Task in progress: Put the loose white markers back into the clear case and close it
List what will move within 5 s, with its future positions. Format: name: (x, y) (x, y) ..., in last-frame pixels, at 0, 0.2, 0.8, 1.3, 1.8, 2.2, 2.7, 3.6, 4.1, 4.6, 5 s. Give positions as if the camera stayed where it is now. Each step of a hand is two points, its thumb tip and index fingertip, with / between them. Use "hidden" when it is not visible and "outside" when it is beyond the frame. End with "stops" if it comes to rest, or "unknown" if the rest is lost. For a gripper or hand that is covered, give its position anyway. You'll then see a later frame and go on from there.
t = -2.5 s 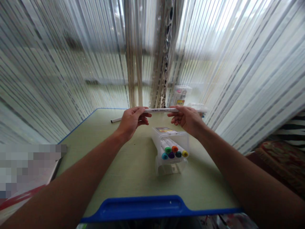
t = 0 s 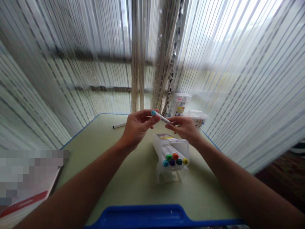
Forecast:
white marker with turquoise ends: (163, 118) (166, 120) (170, 125) (170, 125) (165, 121) (159, 116) (161, 116) (165, 120) (164, 123) (163, 124) (162, 126)
left hand: (162, 119)/(160, 113) (168, 124)/(166, 116) (173, 131)/(171, 123) (173, 134)/(171, 124) (168, 126)/(165, 117) (157, 113)/(152, 107) (153, 117)/(148, 114) (157, 127)/(158, 125) stops
right hand: (165, 126)/(165, 122) (165, 126)/(164, 122) (165, 127)/(161, 123) (165, 127)/(162, 125) (165, 127)/(162, 123) (165, 125)/(163, 122) (169, 120)/(169, 118) (169, 123)/(167, 117) (167, 129)/(165, 120) (166, 131)/(165, 120) (164, 135)/(163, 123)

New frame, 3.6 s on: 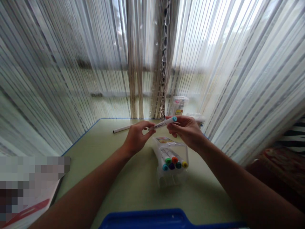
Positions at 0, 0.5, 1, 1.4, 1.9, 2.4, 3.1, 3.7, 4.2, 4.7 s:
white marker with turquoise ends: (163, 123) (163, 127) (162, 127) (161, 130) (162, 127) (166, 121) (165, 121) (167, 119) hidden hidden
left hand: (156, 131)/(157, 128) (157, 131)/(158, 129) (157, 132)/(158, 129) (157, 133)/(157, 130) (157, 133)/(157, 130) (157, 130)/(157, 127) (155, 126)/(155, 122) (153, 125)/(153, 119) stops
right hand: (167, 127)/(165, 121) (165, 133)/(163, 124) (165, 134)/(164, 124) (163, 138)/(162, 127) (165, 131)/(165, 122) (176, 118)/(174, 117) (175, 118)/(174, 118) (179, 114)/(177, 114) unknown

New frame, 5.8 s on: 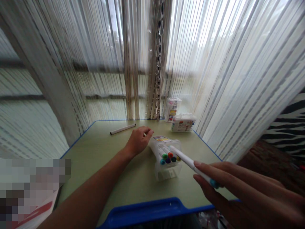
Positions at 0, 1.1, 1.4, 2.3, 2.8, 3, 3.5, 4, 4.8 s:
white marker with turquoise ends: (190, 163) (173, 151) stops
left hand: (153, 131)/(153, 135) (152, 132)/(154, 134) (152, 132)/(154, 135) (149, 132)/(150, 134) (135, 130)/(135, 127) (127, 130)/(125, 127) (127, 134)/(122, 131) (76, 153)/(64, 152) (111, 133)/(106, 132)
right hand: (204, 174)/(197, 166) (176, 158)/(175, 153) (175, 157)/(174, 151) (167, 112)/(168, 119) (163, 128)/(164, 133) (163, 129)/(163, 133) (162, 131)/(161, 135) stops

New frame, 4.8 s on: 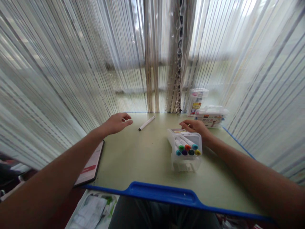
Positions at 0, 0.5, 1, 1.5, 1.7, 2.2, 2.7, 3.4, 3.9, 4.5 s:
white marker with black ends: (147, 123) (151, 121) (173, 117) stops
left hand: (133, 122)/(130, 121) (149, 123)/(147, 124) (169, 122)/(168, 120) (167, 121)/(166, 121) (165, 119)/(165, 120) (164, 121)/(165, 119) (164, 122)/(164, 118) (167, 121)/(166, 117) (161, 118)/(165, 117) (167, 119)/(165, 119)
right hand: (182, 125)/(180, 128) (181, 124)/(179, 128) (187, 111)/(184, 117) (183, 114)/(183, 118) (184, 115)/(183, 117) (183, 117)/(182, 114) (182, 118)/(182, 116) stops

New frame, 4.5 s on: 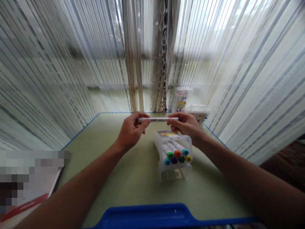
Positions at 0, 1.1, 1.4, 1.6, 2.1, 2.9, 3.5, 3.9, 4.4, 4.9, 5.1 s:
left hand: (152, 121)/(150, 120) (141, 113)/(146, 113) (148, 116)/(148, 115) (154, 121)/(149, 118) (153, 120)/(150, 117) (140, 110)/(146, 113) (151, 120)/(149, 120) (154, 121)/(149, 121) (150, 116)/(148, 116) (142, 111)/(146, 113) (141, 111)/(146, 113)
right hand: (167, 121)/(168, 119) (176, 112)/(170, 111) (171, 117)/(169, 114) (168, 121)/(169, 117) (171, 118)/(169, 116) (175, 110)/(169, 113) (169, 117)/(169, 119) (168, 121)/(169, 121) (171, 116)/(170, 116) (175, 112)/(171, 114) (176, 111)/(171, 113)

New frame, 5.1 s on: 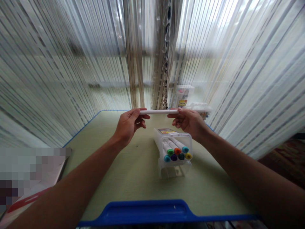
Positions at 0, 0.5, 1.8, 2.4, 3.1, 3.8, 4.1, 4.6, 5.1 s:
left hand: (141, 109)/(147, 110) (153, 117)/(148, 117) (140, 111)/(146, 112) (151, 117)/(147, 117) (149, 114)/(148, 115) (141, 110)/(146, 111) (147, 114)/(148, 114) (153, 118)/(148, 118) (149, 113)/(148, 117)
right hand: (176, 109)/(172, 111) (171, 116)/(171, 116) (176, 112)/(171, 112) (170, 115)/(169, 116) (172, 113)/(171, 114) (178, 112)/(171, 111) (176, 111)/(171, 112) (169, 117)/(170, 118) (172, 113)/(171, 113)

